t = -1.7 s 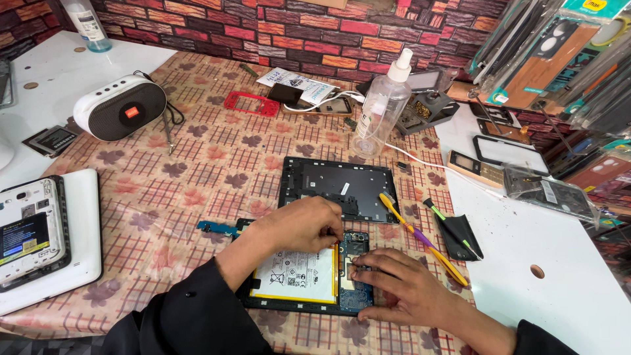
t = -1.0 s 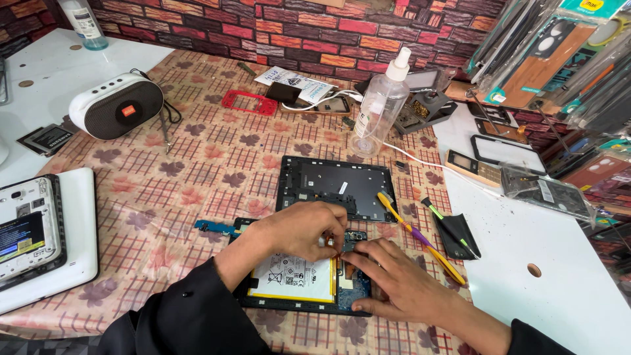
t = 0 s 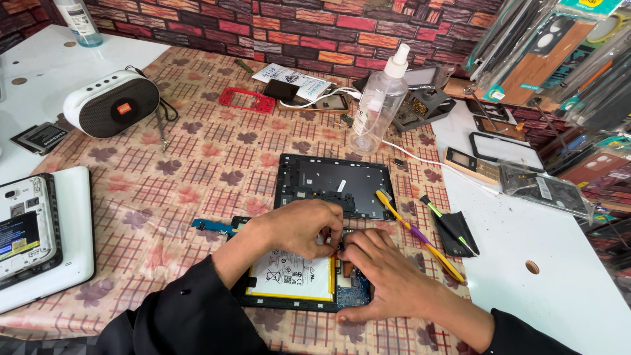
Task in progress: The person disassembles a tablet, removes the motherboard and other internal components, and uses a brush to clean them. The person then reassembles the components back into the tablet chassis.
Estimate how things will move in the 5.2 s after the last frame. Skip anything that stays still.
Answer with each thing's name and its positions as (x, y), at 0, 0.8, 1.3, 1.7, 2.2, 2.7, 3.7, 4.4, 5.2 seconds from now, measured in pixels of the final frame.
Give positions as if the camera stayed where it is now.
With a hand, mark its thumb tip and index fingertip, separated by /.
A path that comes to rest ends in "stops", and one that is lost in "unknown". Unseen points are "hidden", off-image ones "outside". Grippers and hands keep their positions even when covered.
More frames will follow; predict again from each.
left hand: (329, 253)/(330, 246) (330, 255)/(332, 248) (330, 248)/(336, 241) (329, 247)/(335, 236) (330, 239)/(333, 231) (328, 233)/(330, 227) stops
right hand: (341, 321)/(347, 261) (345, 320)/(348, 270) (342, 319)/(351, 274) (341, 314)/(349, 250) (340, 296)/(348, 240) (342, 282)/(358, 222) (338, 286)/(346, 236) (336, 292)/(346, 240) (341, 286)/(355, 234)

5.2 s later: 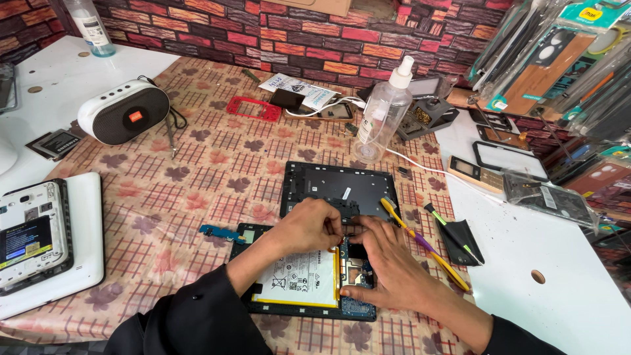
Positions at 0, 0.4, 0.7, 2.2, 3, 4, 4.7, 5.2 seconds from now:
left hand: (336, 240)/(335, 236) (336, 239)/(336, 236) (349, 235)/(347, 219) (333, 233)/(334, 226) (335, 232)/(337, 225) (326, 236)/(327, 228) (324, 237)/(320, 225) (326, 239)/(327, 231)
right hand: (344, 294)/(359, 242) (343, 295)/(357, 239) (343, 292)/(356, 236) (344, 291)/(345, 240) (344, 291)/(346, 239) (345, 291)/(346, 243) (330, 283)/(340, 238) (338, 273)/(347, 242)

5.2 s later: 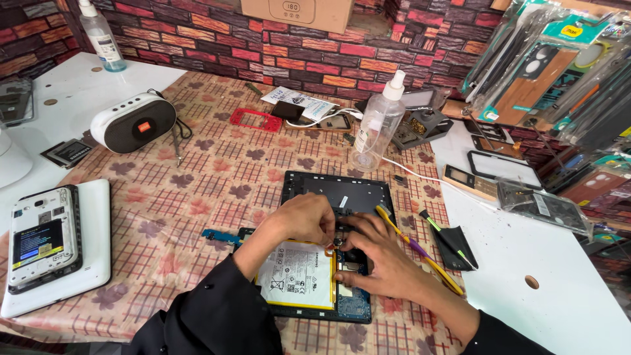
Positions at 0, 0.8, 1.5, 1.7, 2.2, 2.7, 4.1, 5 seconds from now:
black plastic motherboard cover: (338, 214) (338, 214) (338, 214) (338, 214) (338, 214) (333, 216) (377, 208) (380, 204)
left hand: (326, 246)/(326, 238) (343, 229)/(341, 225) (338, 217)/(337, 215) (337, 214)/(335, 213) (329, 211)/(324, 209) (317, 222)/(316, 203) (352, 212)/(359, 203) (328, 202)/(339, 195)
right hand: (337, 280)/(346, 250) (343, 273)/(348, 251) (334, 283)/(344, 243) (340, 275)/(343, 241) (347, 266)/(342, 243) (346, 264)/(344, 243) (384, 215)/(398, 184) (389, 209)/(407, 186)

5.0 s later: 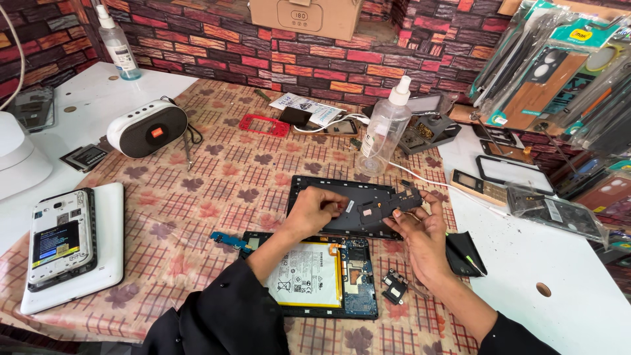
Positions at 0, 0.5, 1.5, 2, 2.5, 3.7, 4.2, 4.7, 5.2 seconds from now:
small blue circuit board: (230, 241) (230, 241) (230, 241) (230, 241) (234, 240) (244, 289) (247, 287) (243, 289) (242, 284)
black plastic motherboard cover: (386, 209) (374, 209) (376, 222) (379, 221) (374, 252) (382, 262) (384, 267) stops
left hand: (335, 206)/(346, 200) (341, 202)/(354, 195) (344, 203)/(352, 183) (319, 223)/(329, 212) (241, 252)/(247, 234) (271, 290)/(266, 265) (251, 317)/(261, 264) (238, 320)/(266, 261) (243, 295)/(259, 261)
right hand: (397, 214)/(415, 191) (397, 219)/(410, 213) (383, 244)/(381, 223) (417, 237)/(418, 226) (393, 230)/(387, 211) (363, 273)/(354, 264) (362, 278)/(352, 271) stops

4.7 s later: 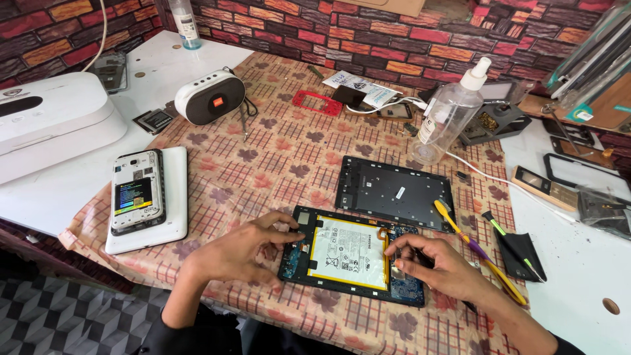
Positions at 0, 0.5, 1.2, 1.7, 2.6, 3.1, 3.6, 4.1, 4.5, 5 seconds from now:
small blue circuit board: (291, 259) (290, 255) (290, 254) (290, 255) (290, 257) (290, 253) (294, 251) (293, 246) (298, 233) (291, 240)
left hand: (277, 288)/(306, 237) (283, 265)/(300, 235) (284, 260)/(306, 213) (289, 282)/(307, 197) (296, 233)/(305, 229) (295, 231)/(305, 226) (299, 228)/(310, 223) (296, 224)/(308, 218) (295, 221)/(303, 210) (294, 238)/(302, 233)
right hand: (399, 267)/(389, 258) (398, 267)/(389, 258) (399, 266)/(389, 258) (398, 266)/(389, 257) (397, 264)/(388, 256) (397, 265)/(389, 257) (397, 266)/(389, 258) (397, 265)/(389, 258) (405, 249)/(400, 241) (411, 244)/(412, 231)

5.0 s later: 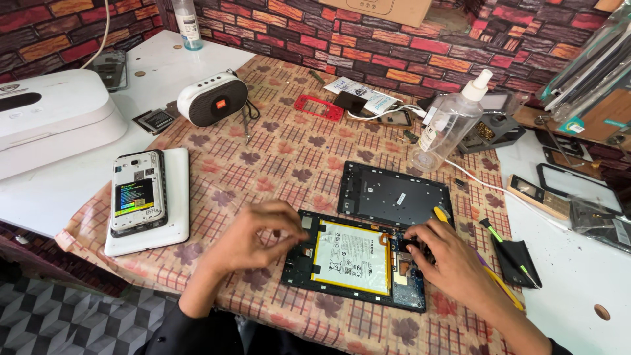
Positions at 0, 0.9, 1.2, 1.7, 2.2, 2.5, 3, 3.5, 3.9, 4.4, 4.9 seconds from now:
small blue circuit board: (295, 245) (298, 253) (297, 258) (295, 260) (293, 263) (293, 264) (293, 262) (293, 263) (293, 262) (284, 263) (272, 260)
black plastic motherboard cover: (422, 252) (434, 262) stops
left hand: (293, 242)/(301, 237) (283, 287)/(313, 221) (280, 289)/(312, 215) (290, 246)/(317, 213) (289, 251)/(317, 214) (290, 252)/(320, 214) (289, 259)/(322, 214) (290, 253)/(320, 213) (290, 253)/(321, 214) (283, 247)/(300, 224) (269, 247)/(282, 228)
right hand: (409, 250)/(410, 236) (326, 260)/(313, 240) (314, 264)/(301, 252) (303, 268)/(298, 258) (305, 272)/(299, 261) (307, 274)/(296, 261) (309, 273)/(295, 269) (304, 279)/(296, 267) (304, 279)/(293, 269) (288, 278)/(281, 262) (273, 280)/(266, 264)

